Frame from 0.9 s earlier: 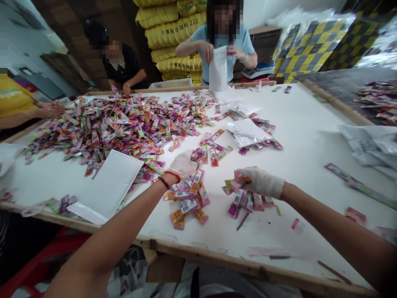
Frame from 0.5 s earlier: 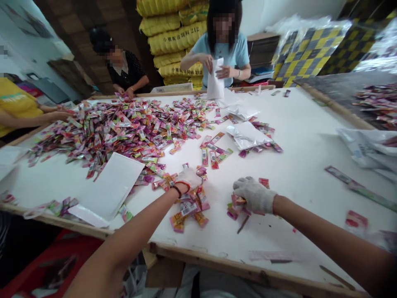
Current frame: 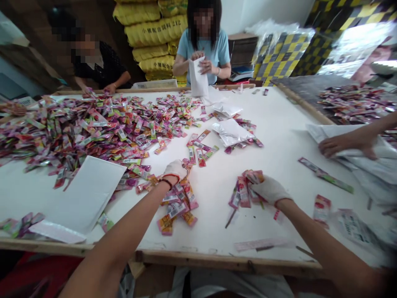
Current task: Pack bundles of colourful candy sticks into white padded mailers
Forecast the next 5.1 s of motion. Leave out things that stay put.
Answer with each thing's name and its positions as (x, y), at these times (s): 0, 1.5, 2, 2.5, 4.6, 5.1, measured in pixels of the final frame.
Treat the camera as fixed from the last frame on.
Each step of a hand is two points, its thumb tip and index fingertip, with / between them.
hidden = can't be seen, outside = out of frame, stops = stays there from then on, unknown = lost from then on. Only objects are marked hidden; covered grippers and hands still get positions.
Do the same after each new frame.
bundle of colourful candy sticks: (251, 185) (259, 183) (233, 186) (219, 168) (263, 210) (240, 224)
white padded mailer: (84, 199) (84, 199) (84, 199) (84, 199) (197, 191) (213, 187)
small handful of candy sticks: (187, 165) (197, 174) (201, 163) (201, 147) hidden hidden
left hand: (188, 166)/(184, 163) (192, 179)/(194, 177) (201, 172)/(201, 168) (207, 159)/(201, 153) (201, 210)/(202, 207) (232, 199)/(236, 198)
right hand: (252, 182)/(254, 181) (253, 186)/(255, 185) (235, 193)/(237, 189) (221, 169)/(217, 160) (252, 213)/(256, 204) (250, 230)/(243, 214)

